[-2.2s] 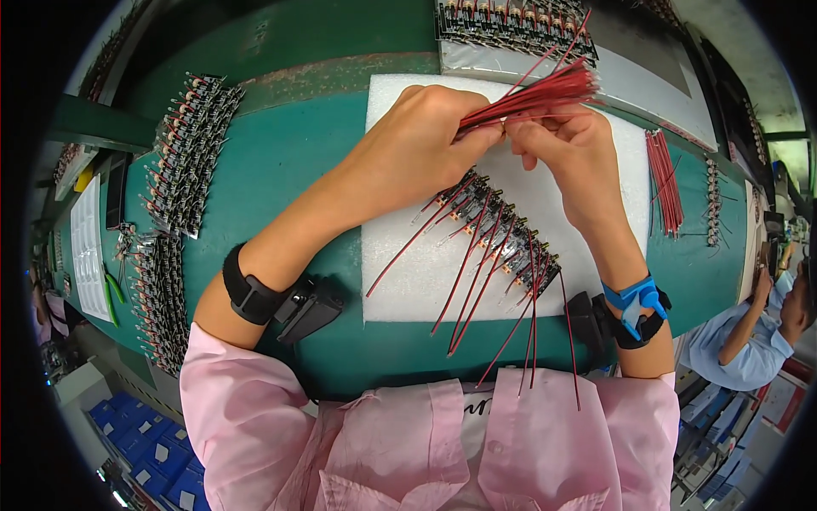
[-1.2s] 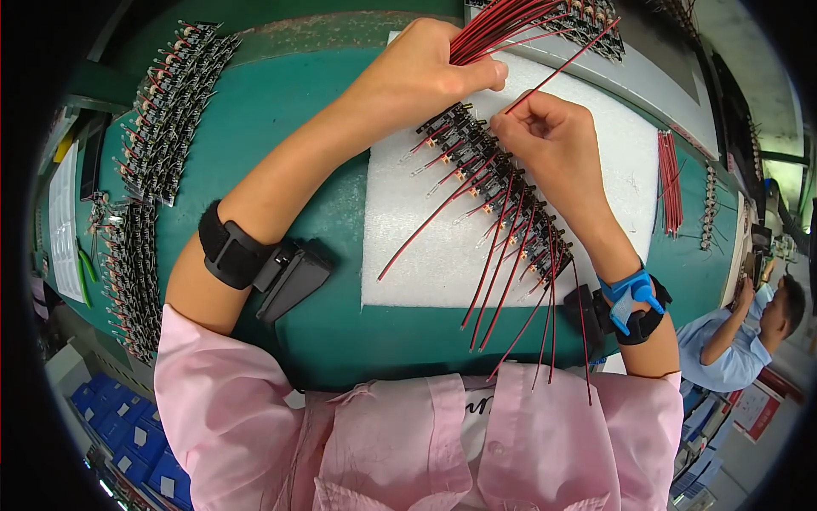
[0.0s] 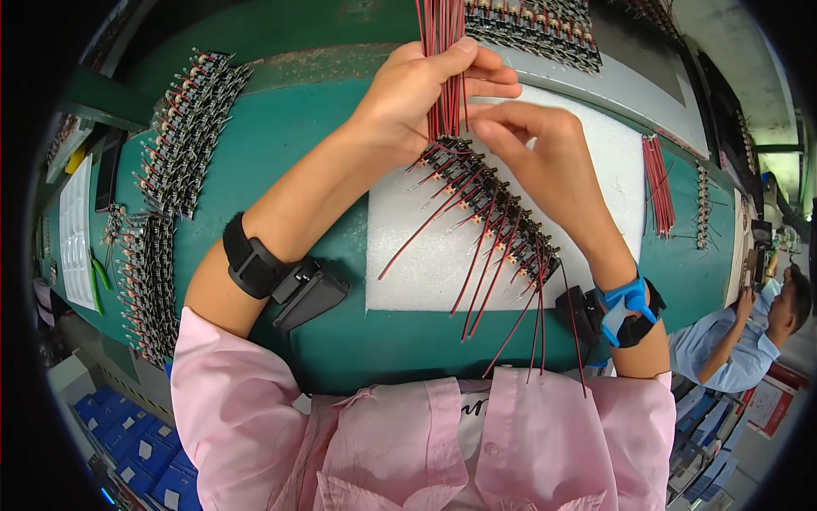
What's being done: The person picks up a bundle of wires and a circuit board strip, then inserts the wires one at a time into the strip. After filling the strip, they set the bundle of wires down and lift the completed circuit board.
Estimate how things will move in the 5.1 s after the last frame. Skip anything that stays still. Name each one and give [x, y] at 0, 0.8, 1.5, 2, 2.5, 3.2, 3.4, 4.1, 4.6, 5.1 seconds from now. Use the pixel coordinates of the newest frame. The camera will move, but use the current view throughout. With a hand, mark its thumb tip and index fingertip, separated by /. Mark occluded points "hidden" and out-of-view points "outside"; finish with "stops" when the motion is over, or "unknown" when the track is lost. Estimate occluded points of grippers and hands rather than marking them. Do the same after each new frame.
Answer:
bundle of red wires: [443, 57] [491, 51] [509, 73] [502, 72] [482, 61] [463, 40] [474, 50] [480, 60] [474, 59] [451, 89]
single red wire: hidden [532, 59] [531, 77] [554, 72] [529, 81] [519, 66] [520, 66] [524, 63] [522, 58] [505, 65]
left hand: [476, 36]/[500, 64] [498, 103]/[478, 113] [493, 121]/[477, 124] [488, 120]/[471, 124] [481, 107]/[461, 112] [475, 94]/[455, 96] [468, 108]/[445, 103] [458, 125]/[435, 108] [457, 120]/[430, 107] [442, 138]/[404, 130]
right hand: [484, 132]/[489, 131] [511, 98]/[506, 103] [507, 110]/[506, 113] [504, 116]/[504, 122] [486, 124]/[493, 130] [475, 126]/[485, 137] [477, 126]/[485, 136] [479, 123]/[489, 133] [477, 123]/[487, 133] [468, 131]/[480, 139]

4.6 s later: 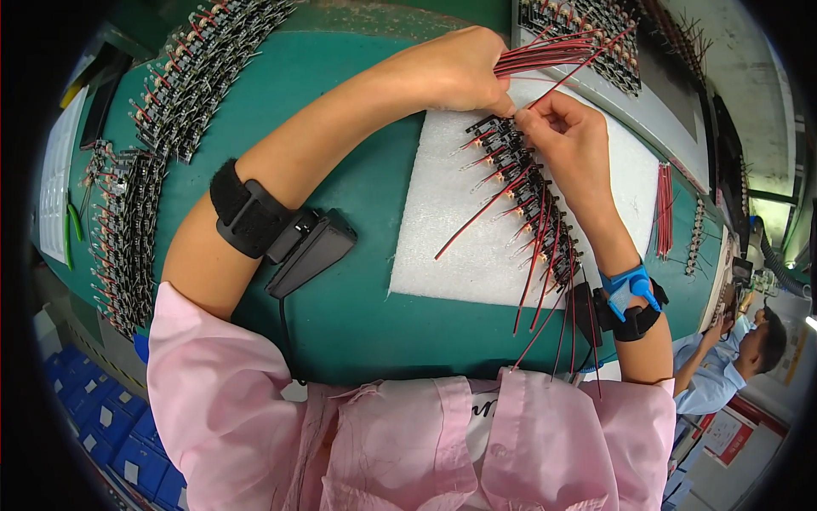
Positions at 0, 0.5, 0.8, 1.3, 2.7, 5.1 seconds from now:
bundle of red wires: [539, 55] [508, 78] [501, 83] [499, 83] [503, 81] [507, 81]
single red wire: [581, 66] [558, 68] [556, 67] [558, 65] [564, 69] [576, 84]
left hand: [506, 109]/[483, 90] [490, 124]/[453, 106] [479, 129]/[457, 119] [475, 127]/[459, 117] [480, 127]/[458, 117] [482, 131]/[456, 114]

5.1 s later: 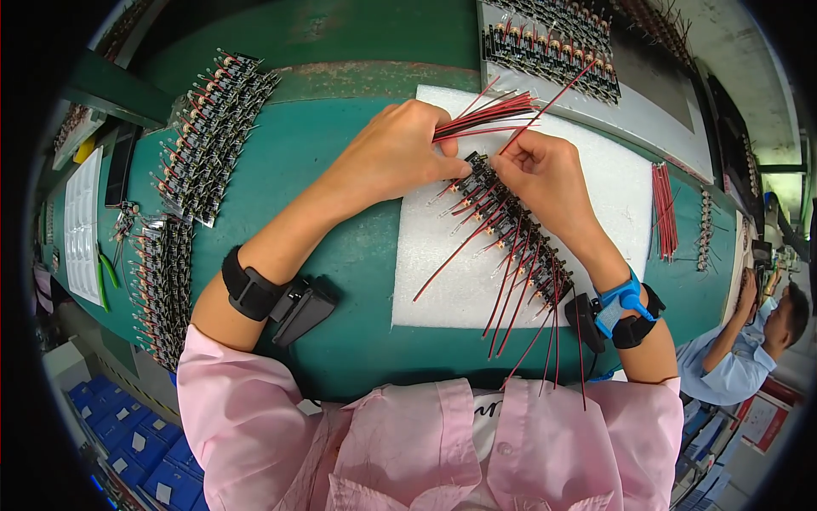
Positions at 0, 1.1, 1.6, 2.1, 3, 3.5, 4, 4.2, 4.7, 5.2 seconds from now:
bundle of red wires: [479, 119] [481, 120] [482, 120] [425, 46] [481, 113] [469, 118] [464, 117] [474, 124] [488, 148] [494, 159]
black circuit board strip: [514, 226] [514, 226] [514, 226] [514, 226] [514, 225] [517, 228] [525, 230] [544, 228] [550, 230] [559, 243]
single red wire: [474, 204] [474, 204] [474, 204] [474, 204] [485, 229] [460, 226] [460, 230] [483, 247] [508, 276] [525, 289]
single red wire: [548, 106] hidden [550, 107] [532, 122] [452, 199] [419, 200] [421, 207] [445, 230] [483, 269] [498, 290]
left hand: [462, 170]/[436, 158] [459, 173]/[437, 163] [466, 170]/[439, 160] [455, 87]/[445, 101] [464, 153]/[441, 144] [451, 161]/[425, 155] [452, 164]/[423, 166] [470, 173]/[444, 177] [500, 193]/[485, 202] [508, 212]/[498, 221]

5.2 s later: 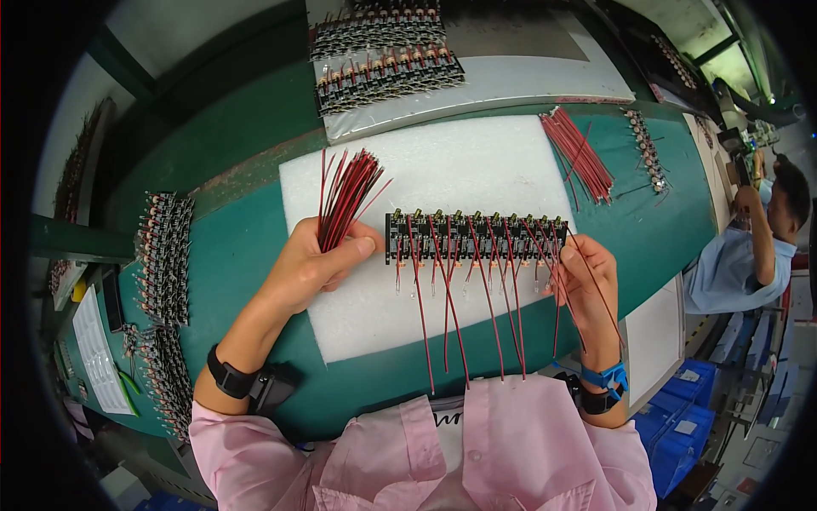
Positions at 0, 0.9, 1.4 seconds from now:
bundle of red wires: [345, 202] [338, 197] [331, 190]
black circuit board strip: [476, 239] [511, 232] [477, 255]
single red wire: [448, 296] [476, 291] [442, 309]
single red wire: [421, 307] [453, 293] [415, 319]
left hand: [372, 242]/[375, 250] [368, 234]/[366, 246] [358, 218]/[340, 239]
right hand: [568, 245]/[560, 255] [597, 258]/[590, 265] [572, 259]/[563, 270]

